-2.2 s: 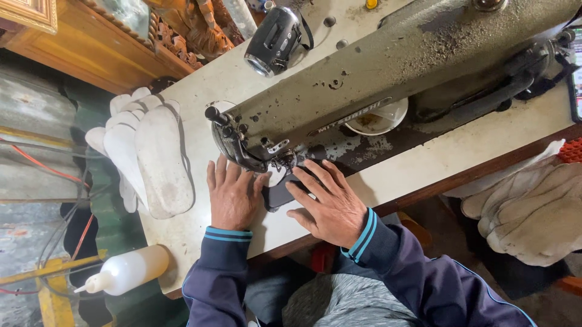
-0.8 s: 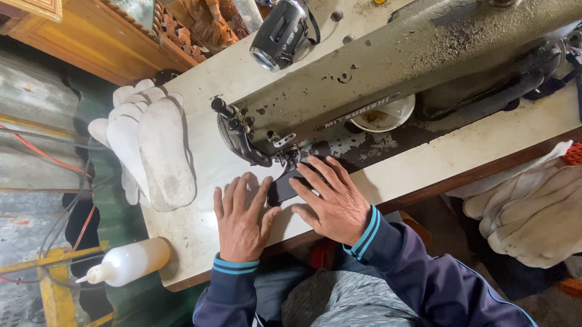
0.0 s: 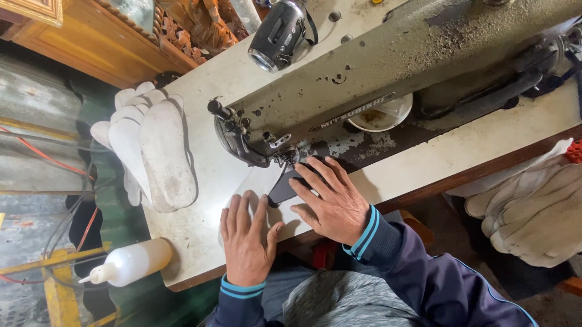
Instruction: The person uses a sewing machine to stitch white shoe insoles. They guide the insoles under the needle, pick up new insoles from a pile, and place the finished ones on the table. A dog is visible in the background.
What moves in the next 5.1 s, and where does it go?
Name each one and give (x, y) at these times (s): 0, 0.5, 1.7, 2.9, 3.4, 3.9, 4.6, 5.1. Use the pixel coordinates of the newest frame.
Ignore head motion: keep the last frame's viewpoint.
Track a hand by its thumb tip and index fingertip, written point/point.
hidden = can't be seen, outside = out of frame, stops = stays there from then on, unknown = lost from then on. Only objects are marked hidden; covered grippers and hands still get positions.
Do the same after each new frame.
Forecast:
white shoe insole: (256, 203) (280, 209) (288, 195) (290, 186) (284, 184) (283, 179) (282, 172) (282, 169)
white shoe insole: hidden hidden hidden hidden hidden hidden (579, 226) (463, 241)
left hand: (280, 225)/(264, 198) (304, 244)/(282, 219) (312, 255)/(289, 217) (303, 216)/(287, 188) (295, 213)/(280, 187) (284, 209)/(274, 183) (282, 195)/(269, 170) (283, 196)/(270, 169)
right hand: (291, 208)/(292, 181) (293, 202)/(292, 180) (433, 211)/(448, 192) (530, 216)/(525, 218) (540, 242)/(545, 247) (521, 244)/(532, 245) outside (467, 314)/(485, 279)

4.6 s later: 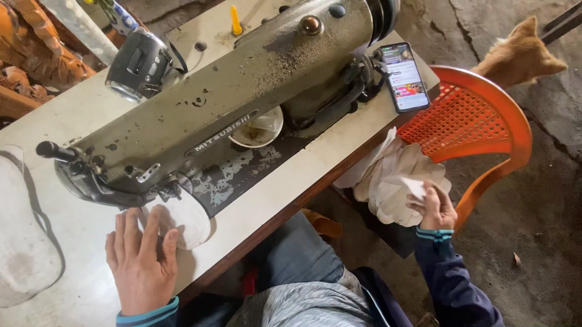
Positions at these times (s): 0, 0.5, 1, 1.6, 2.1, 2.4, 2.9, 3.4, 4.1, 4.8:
white shoe insole: (171, 209) (170, 205) (169, 209) (163, 206) (154, 198) (142, 187) (132, 169) (126, 154) (125, 144) (112, 143)
white shoe insole: (417, 189) (344, 225) (228, 292) (228, 294) (214, 302) (214, 275) (202, 270) (200, 261) (190, 252) (185, 245)
left hand: (176, 234)/(155, 211) (177, 235)/(156, 209) (174, 233)/(162, 214) (174, 236)/(168, 217) (171, 237)/(157, 209) (173, 236)/(153, 207) (168, 224)/(154, 205) (165, 214)/(154, 202) (149, 204)/(142, 190) (126, 186)/(97, 167)
right hand: (429, 190)/(426, 184) (360, 286)/(366, 251) outside/(252, 309) outside/(255, 304) outside/(243, 324) (253, 314)/(242, 287) (232, 310)/(223, 269) (202, 242)/(184, 239) (216, 230)/(176, 226) (216, 235)/(179, 228)

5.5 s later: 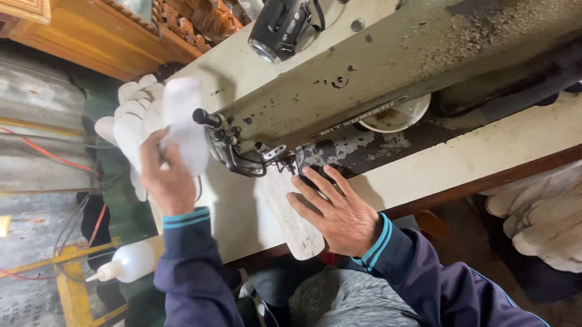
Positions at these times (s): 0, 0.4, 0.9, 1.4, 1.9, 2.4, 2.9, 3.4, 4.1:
white shoe insole: (186, 125) (161, 145) (159, 142) (159, 149) stops
white shoe insole: (289, 202) (285, 197) (284, 190) (284, 186) (278, 181) (277, 178) (275, 175) (271, 173) (271, 167)
left hand: (170, 141)/(162, 130) (207, 174)/(180, 161) (197, 171)/(183, 158) (278, 198)/(265, 175) (287, 207)/(271, 178) (282, 199)/(270, 172) (283, 201)/(268, 172) (284, 200)/(271, 172) (275, 184)/(265, 168)
right hand: (318, 215)/(289, 195) (321, 229)/(290, 199) (310, 235)/(288, 197) (310, 218)/(299, 201) (302, 217)/(290, 203) (296, 219)/(295, 198) (298, 209)/(290, 190) (293, 210)/(289, 186) (292, 206)/(290, 179)

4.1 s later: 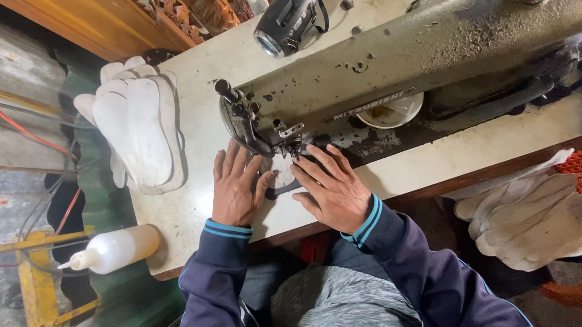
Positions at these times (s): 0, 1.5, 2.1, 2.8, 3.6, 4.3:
white shoe insole: (271, 156) (254, 132) (238, 160) (241, 184) (279, 198) (277, 193)
left hand: (273, 174)/(262, 158) (270, 172)/(263, 159) (282, 194)/(270, 163) (289, 199)/(271, 168) (301, 223)/(284, 192) (275, 212)/(277, 188)
right hand: (292, 194)/(291, 168) (288, 199)/(287, 166) (290, 199)/(291, 169) (291, 197)/(291, 167) (297, 191)/(293, 168) (301, 184)/(292, 167)

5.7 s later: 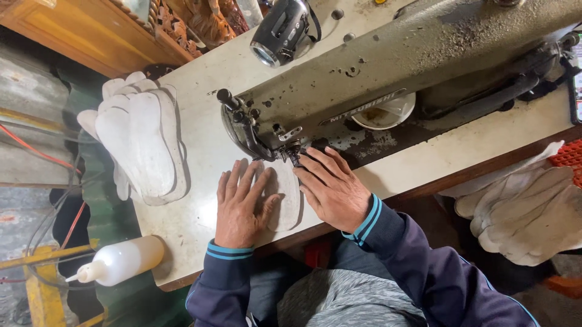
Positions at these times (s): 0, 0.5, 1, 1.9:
white shoe insole: (277, 180) (274, 171) (274, 168) (271, 161)
left hand: (280, 196)/(270, 170) (280, 194)/(271, 169) (278, 192)/(270, 167) (273, 183)/(265, 164)

